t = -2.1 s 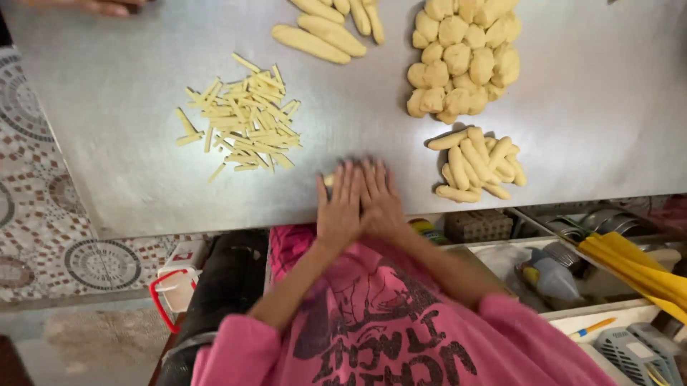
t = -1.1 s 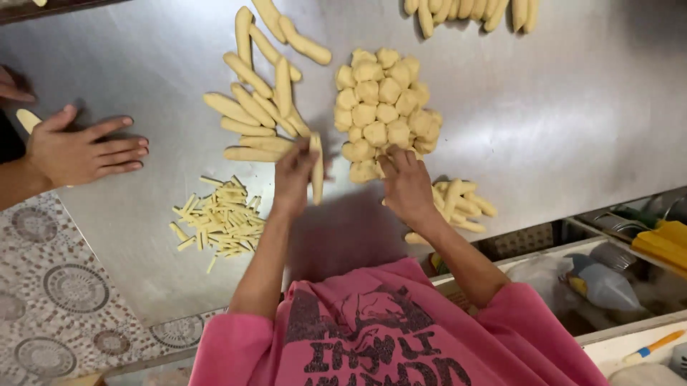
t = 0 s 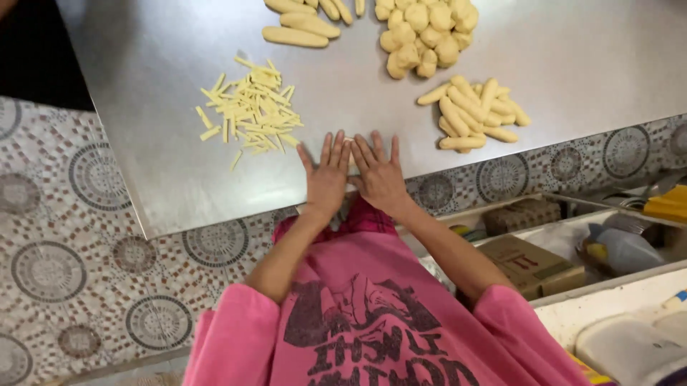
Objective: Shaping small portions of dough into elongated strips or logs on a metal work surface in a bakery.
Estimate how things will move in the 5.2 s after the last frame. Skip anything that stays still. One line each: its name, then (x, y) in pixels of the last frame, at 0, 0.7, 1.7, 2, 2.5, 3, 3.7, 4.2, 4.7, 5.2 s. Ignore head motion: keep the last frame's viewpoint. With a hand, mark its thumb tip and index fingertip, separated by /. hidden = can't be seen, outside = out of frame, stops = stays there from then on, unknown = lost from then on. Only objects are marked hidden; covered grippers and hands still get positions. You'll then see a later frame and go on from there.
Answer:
yellow dough piece: (349, 145) (343, 150) (345, 154) (347, 153) (353, 164) (352, 159) (350, 152) (357, 143) (341, 58) outside
yellow dough piece: (426, 65) (426, 65) (426, 65) (426, 65) (426, 65) (426, 65) (426, 65) (426, 65) (420, 60) (363, 131)
left hand: (345, 174)/(349, 142) (257, 163)/(254, 155) (349, 155)/(346, 152) (345, 154)/(342, 147) (352, 172)/(350, 160) (288, 191)/(285, 179) (368, 191)/(345, 154) (372, 170)/(355, 137) (351, 28)/(355, 24) (340, 109)/(339, 85)
right hand: (352, 178)/(352, 142) (346, 174)/(347, 151) (352, 159)/(358, 155) (347, 154)/(349, 149) (359, 167)/(356, 157) (299, 89)/(320, 39) (340, 202)/(342, 161) (365, 177)/(370, 131) (396, 54)/(418, 49) (372, 129)/(367, 112)

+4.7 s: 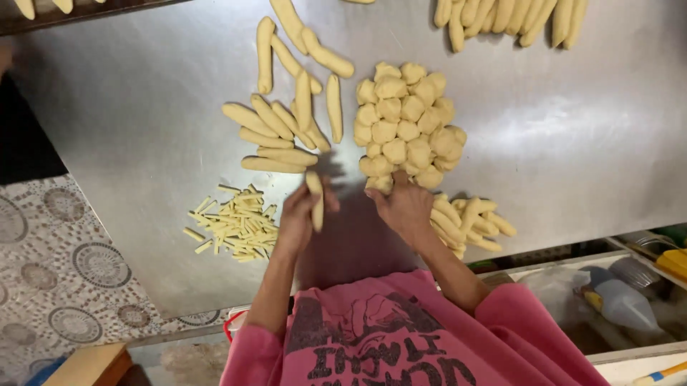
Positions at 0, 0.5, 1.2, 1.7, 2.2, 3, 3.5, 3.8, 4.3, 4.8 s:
yellow dough piece: (316, 199) (318, 121) stops
yellow dough piece: (401, 180) (335, 267) (332, 250) (333, 258) (334, 249) (332, 258) (328, 257) stops
left hand: (318, 195)/(326, 178) (307, 273)/(305, 253) (310, 275)/(318, 257) (296, 260)/(293, 259) (329, 254)/(322, 247) (320, 278)/(315, 269) (286, 319)/(282, 305) (288, 316)/(286, 303) (315, 322)/(290, 301) (337, 297)/(316, 264)
right hand: (371, 193)/(396, 182) (338, 283)/(334, 270) (327, 291)/(333, 263) (334, 292)/(337, 276) (331, 253)/(330, 245) (333, 278)/(337, 266) (280, 222)/(297, 185) (296, 298)/(306, 263) (300, 277)/(302, 255) (335, 293)/(331, 255)

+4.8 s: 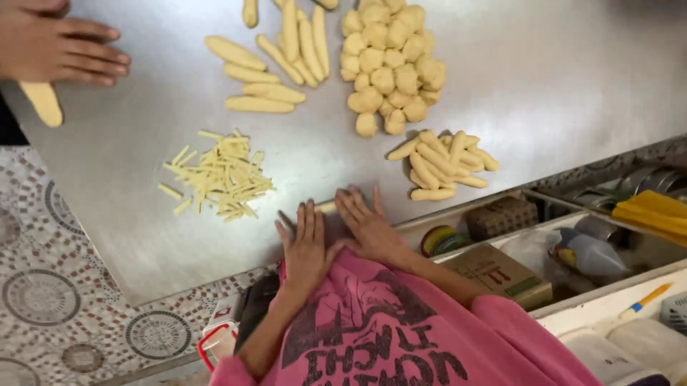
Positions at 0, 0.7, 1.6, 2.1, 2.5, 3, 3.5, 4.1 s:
yellow dough piece: (327, 207) (283, 103) (275, 62) stops
yellow dough piece: (366, 124) (370, 142) (335, 211) (334, 221) (333, 206) stops
thin cheese strips: hidden hidden hidden hidden (245, 212) (238, 204) (309, 222) hidden
left hand: (345, 243)/(319, 210) (284, 87)/(272, 69) (321, 226)/(326, 202) (241, 221)/(238, 215) (245, 210)/(243, 208) (244, 201)/(236, 199) (313, 227)/(305, 225) (328, 210)/(325, 199)
right hand: (340, 244)/(335, 200) (365, 155)/(376, 141) (336, 235)/(342, 206) (326, 250)/(332, 225) (348, 212)/(348, 198) (360, 161)/(358, 147) (311, 238)/(313, 230) (334, 206)/(336, 194)

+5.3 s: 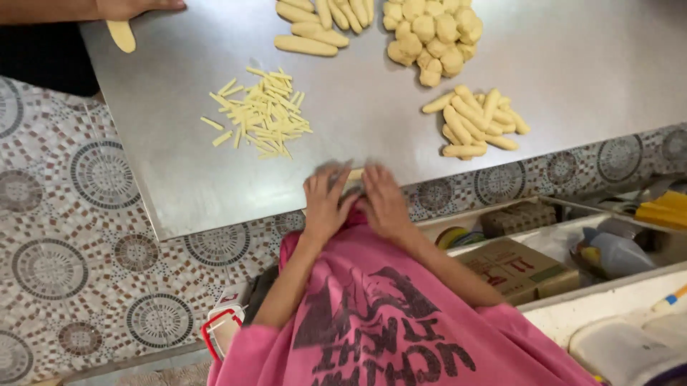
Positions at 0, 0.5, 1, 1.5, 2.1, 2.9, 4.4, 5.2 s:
yellow dough piece: (354, 175) (359, 142) (354, 138) (382, 165) (351, 14) stops
yellow dough piece: hidden hidden hidden hidden (454, 41) (359, 153) (354, 157) hidden
left hand: (359, 192)/(352, 166) (362, 194)/(337, 160) (364, 137)/(342, 105) (392, 169)/(386, 155) (350, 20)/outside (353, 170)/(356, 146) (358, 152)/(350, 136) (302, 217)/(299, 198)
right hand: (355, 202)/(361, 173) (329, 163)/(338, 123) (359, 153)/(353, 99) (453, 89)/(473, 66) (457, 30)/(461, 11) (359, 172)/(359, 146) (355, 156)/(359, 142) (314, 79)/(342, 39)

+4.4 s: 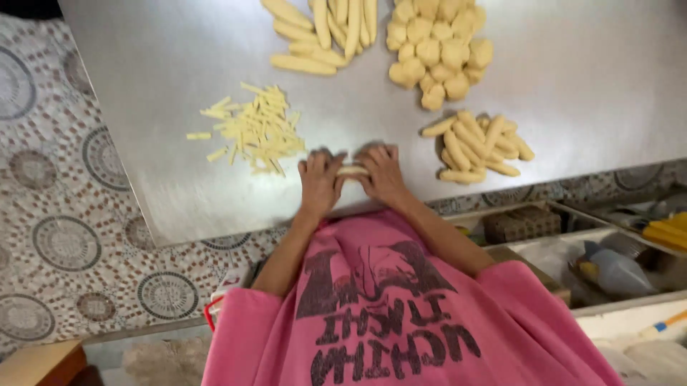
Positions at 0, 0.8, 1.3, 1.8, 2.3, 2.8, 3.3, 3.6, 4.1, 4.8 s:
yellow dough piece: (351, 172) hidden hidden (373, 183) (355, 128) (349, 25) stops
yellow dough piece: hidden hidden hidden hidden (480, 48) (477, 53) (343, 182) (346, 181) (349, 180) (341, 185)
left hand: (352, 174)/(346, 156) (292, 237)/(290, 219) (372, 172)/(341, 139) (369, 196)/(363, 162) (358, 95)/(368, 97) (333, 131)/(323, 113) (322, 214)/(325, 185) (333, 210)/(329, 174) (341, 199)/(344, 166) (276, 185)/(277, 178)
right hand: (350, 176)/(354, 162) (311, 96)/(341, 57) (343, 175)/(345, 141) (396, 185)/(405, 145) (483, 49)/(498, 34) (469, 68)/(478, 62) (355, 189)/(354, 167) (351, 206)/(365, 173) (350, 203)/(350, 166) (324, 228)/(341, 197)

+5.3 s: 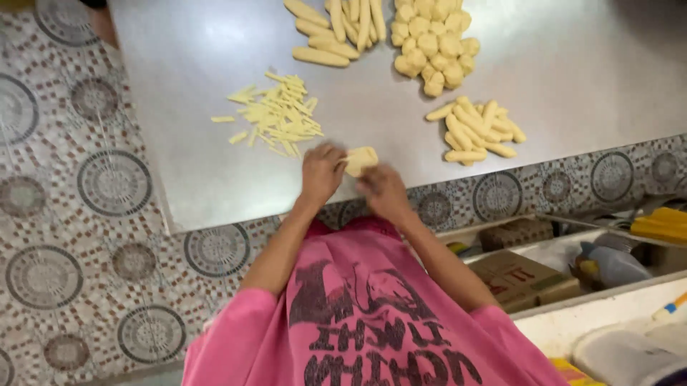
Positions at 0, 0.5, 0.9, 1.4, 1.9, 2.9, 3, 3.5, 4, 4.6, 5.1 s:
yellow dough piece: (361, 161) (358, 167) (358, 164) (355, 180) (357, 133) (365, 141) (369, 159) (355, 163) (314, 36) stops
yellow dough piece: hidden hidden hidden hidden hidden hidden hidden (451, 48) (373, 132) (365, 124) (362, 130)
left hand: (344, 163)/(345, 156) (350, 163)/(350, 155) (355, 168)/(350, 156) (356, 192)/(356, 165) (323, 194)/(322, 176) (373, 152)/(351, 114) (385, 188)/(361, 151) (363, 149)/(363, 143) (321, 60)/(284, 22) (357, 142)/(360, 115) (322, 139)/(327, 122)
right hand: (356, 185)/(359, 173) (361, 157)/(362, 156) (362, 166)/(364, 158) (363, 199)/(365, 173) (323, 139)/(341, 100) (359, 153)/(381, 109) (365, 191)/(380, 144) (445, 53)/(452, 33) (369, 137)/(370, 118) (365, 147)/(367, 115) (362, 163)/(367, 138)

